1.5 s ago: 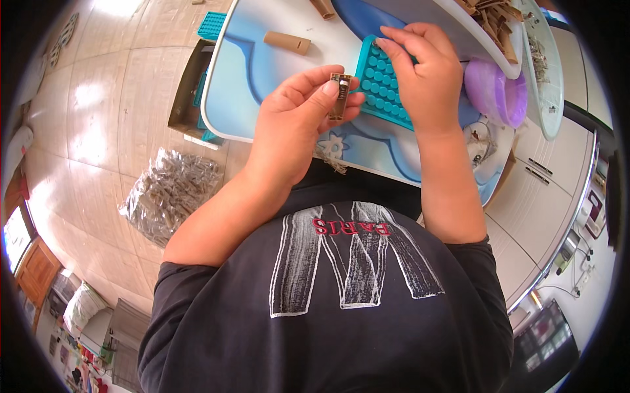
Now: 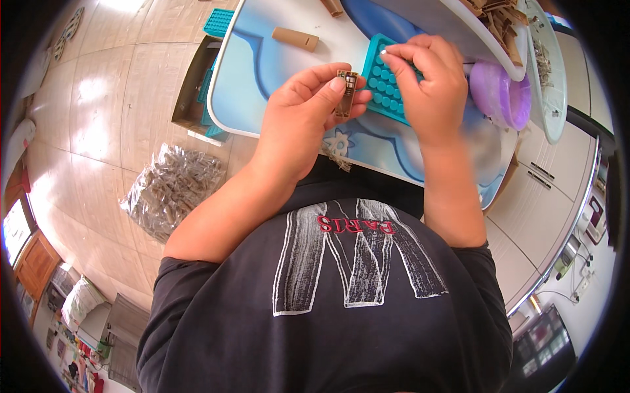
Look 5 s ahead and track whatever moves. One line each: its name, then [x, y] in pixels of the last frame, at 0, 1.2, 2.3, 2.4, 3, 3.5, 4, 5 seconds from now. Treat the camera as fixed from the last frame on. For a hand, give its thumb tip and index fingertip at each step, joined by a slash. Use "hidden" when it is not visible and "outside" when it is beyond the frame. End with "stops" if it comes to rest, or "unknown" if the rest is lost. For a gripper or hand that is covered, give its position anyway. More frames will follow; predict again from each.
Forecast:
brown cork-shaped battery housing: [345, 93] [322, 107] [394, 154] [395, 154] [391, 146] [392, 157] [401, 163] [412, 165]
brown cork-shaped cover: [294, 38] [294, 38] [435, 149] [433, 147] [417, 145] [414, 165] [425, 172] [415, 163]
bundled LED wire string: [337, 157] [331, 163] [373, 206] [375, 198] [380, 190] [377, 199] [384, 202] [393, 201]
left hand: [338, 75]/[350, 70] [316, 80]/[336, 81] [406, 137]/[410, 139] [407, 135]/[410, 138] [400, 127]/[404, 127] [403, 137]/[408, 142] [412, 142]/[418, 143] [426, 176]/[425, 149]
right hand: [390, 59]/[397, 54] [337, 47]/[339, 31] [420, 160]/[429, 137] [423, 156]/[432, 133] [427, 154]/[435, 152] [403, 185]/[419, 162] [413, 188]/[452, 159] [401, 185]/[449, 155]

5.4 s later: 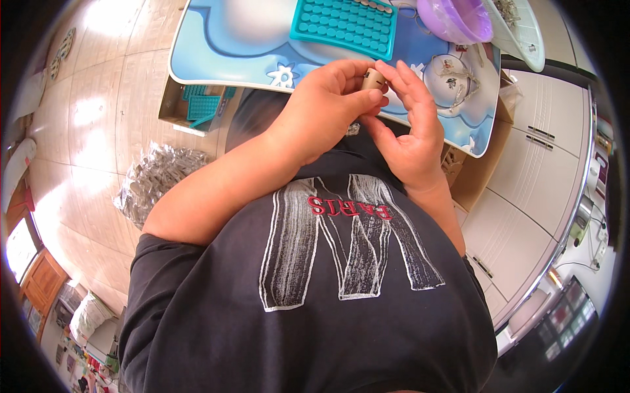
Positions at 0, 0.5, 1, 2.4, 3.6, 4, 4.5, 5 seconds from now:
brown cork-shaped battery housing: [369, 85] [397, 101] [384, 120] [350, 85] [359, 92] stops
brown cork-shaped cover: [373, 84] [399, 100] [386, 120] [352, 85] [360, 93] stops
bundled LED wire string: [353, 129] [354, 144] [354, 158] [336, 131] [337, 131] [348, 130] stops
small white plastic tab: hidden hidden hidden [397, 78] [374, 85] [375, 81] stops
left hand: [383, 93]/[381, 72] [381, 112]/[377, 93] [382, 126]/[390, 111] [349, 66]/[363, 69] [363, 71]/[377, 82] [357, 68]/[374, 78] stops
right hand: [364, 115]/[398, 63] [415, 109]/[414, 84] [394, 123]/[400, 98] [403, 79]/[406, 75] [382, 90]/[389, 85] [384, 92]/[390, 86] [380, 91]/[387, 83] [376, 88]/[381, 80]

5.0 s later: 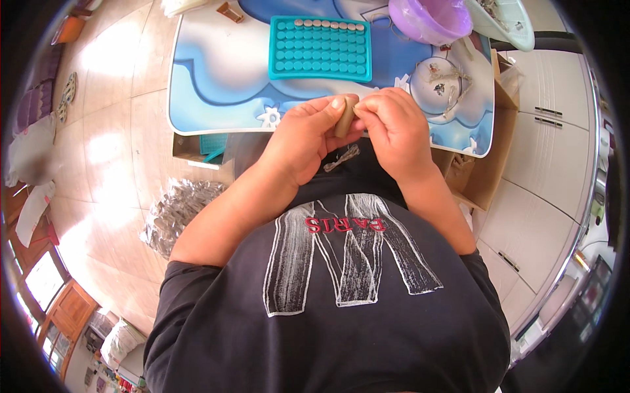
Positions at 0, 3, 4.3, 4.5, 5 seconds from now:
brown cork-shaped battery housing: hidden hidden outside [319, 103] [375, 102]

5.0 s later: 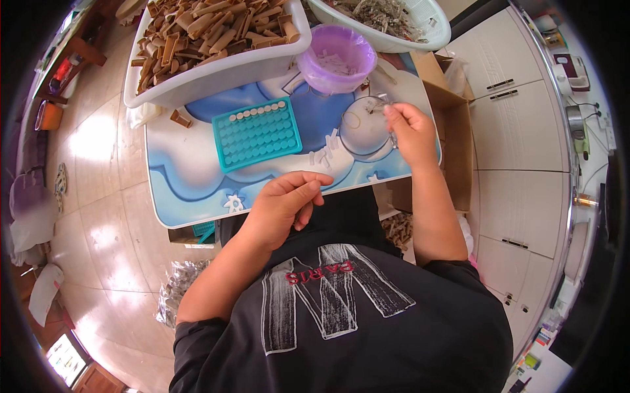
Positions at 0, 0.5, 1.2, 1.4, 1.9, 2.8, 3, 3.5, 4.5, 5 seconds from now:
brown cork-shaped battery housing: [304, 170] [343, 156] [311, 183] [302, 191] [281, 209] [282, 208] [266, 194] [255, 192] [262, 195] [275, 215]
bundled LED wire string: [393, 136] [379, 185] [282, 254] [275, 256] [282, 238] [264, 254] [269, 234] [263, 225] [269, 226] [281, 251]
left hand: [316, 181]/[328, 181] [344, 162]/[353, 158] [286, 190]/[300, 205] [288, 191]/[301, 206] [244, 172]/[285, 171] [276, 194]/[281, 169] [258, 184]/[253, 155] [246, 183]/[238, 154] [251, 184]/[246, 157] [272, 199]/[253, 160]
right hand: [387, 108]/[387, 114] [369, 148]/[364, 154] [303, 196]/[301, 190] [301, 195]/[302, 191] [290, 194]/[293, 190] [291, 193]/[293, 187] [282, 213]/[292, 183] [277, 215]/[279, 171] [281, 215]/[272, 208] [280, 197]/[281, 190]

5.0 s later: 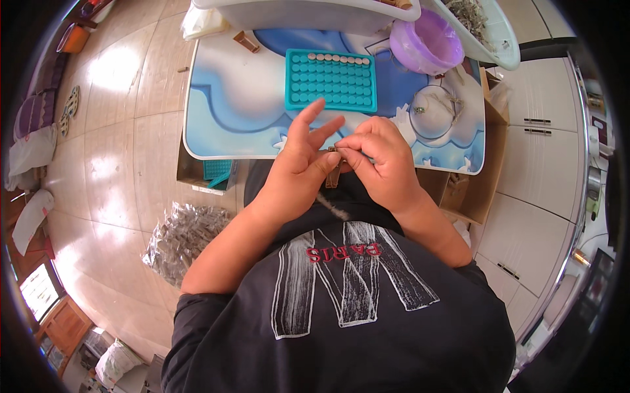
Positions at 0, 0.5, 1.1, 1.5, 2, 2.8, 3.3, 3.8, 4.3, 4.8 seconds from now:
brown cork-shaped battery housing: [333, 169] [303, 129] [299, 119] [302, 118] [302, 119] [301, 120] [300, 120] [277, 127] [268, 124] [334, 144]
brown cork-shaped cover: [246, 41] [246, 41] [246, 41] [246, 41] [246, 41] [246, 41] [246, 41] [246, 41] [253, 43] [349, 140]
bundled LED wire string: [335, 209] [310, 173] [315, 163] [314, 161] [315, 162] [314, 163] [313, 165] [296, 174] [299, 169] [342, 197]
silver button battery: [311, 56] [311, 56] [297, 103] [303, 108] hidden hidden hidden hidden hidden hidden
silver button battery: [320, 57] [320, 57] [320, 57] [311, 74] [298, 100] hidden hidden hidden hidden hidden
silver button battery: [328, 58] [328, 58] [328, 58] [328, 58] [328, 58] [311, 84] [298, 105] hidden hidden hidden
left hand: [336, 151]/[324, 105] [298, 116]/[306, 110] [289, 105]/[300, 100] stops
right hand: [344, 152]/[348, 144] [329, 74]/[330, 65] [310, 106]/[313, 99] [330, 62]/[330, 54] [310, 105]/[317, 98] [335, 65]/[336, 58] [309, 107]/[313, 101] [281, 81]/[281, 71] [266, 52]/[258, 35] [353, 170]/[352, 120]

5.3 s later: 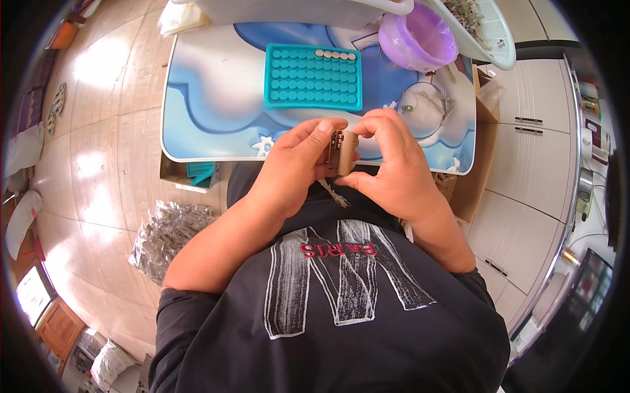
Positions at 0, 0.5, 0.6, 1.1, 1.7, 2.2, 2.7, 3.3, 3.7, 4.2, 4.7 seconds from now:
brown cork-shaped battery housing: [335, 152] [340, 153] [340, 151] [352, 153] [364, 162] [335, 147] [334, 147] [335, 149] [341, 154] stops
brown cork-shaped cover: [348, 153] [344, 153] [343, 151] [355, 151] [366, 161] [337, 147] [336, 147] [336, 149] [342, 154] stops
small white plastic tab: hidden hidden hidden hidden [373, 123] [376, 120] [371, 128] [362, 140] [357, 144] stops
left hand: [328, 123]/[345, 126] [335, 127]/[350, 127] [344, 138]/[351, 126] [351, 167]/[346, 123] [355, 171]/[351, 158] [334, 143]/[341, 123] [329, 126]/[344, 126] [325, 126]/[344, 129] [329, 130]/[352, 131] [334, 130]/[357, 134] [339, 131]/[361, 137]
right hand: [348, 175]/[362, 132] [346, 167]/[357, 131] [345, 167]/[357, 133] [358, 164]/[361, 135] [379, 161]/[373, 149] [361, 149]/[371, 118] [382, 127]/[371, 121] [366, 142]/[370, 135] [358, 150]/[364, 143] [355, 149]/[359, 141] [358, 148]/[364, 145]

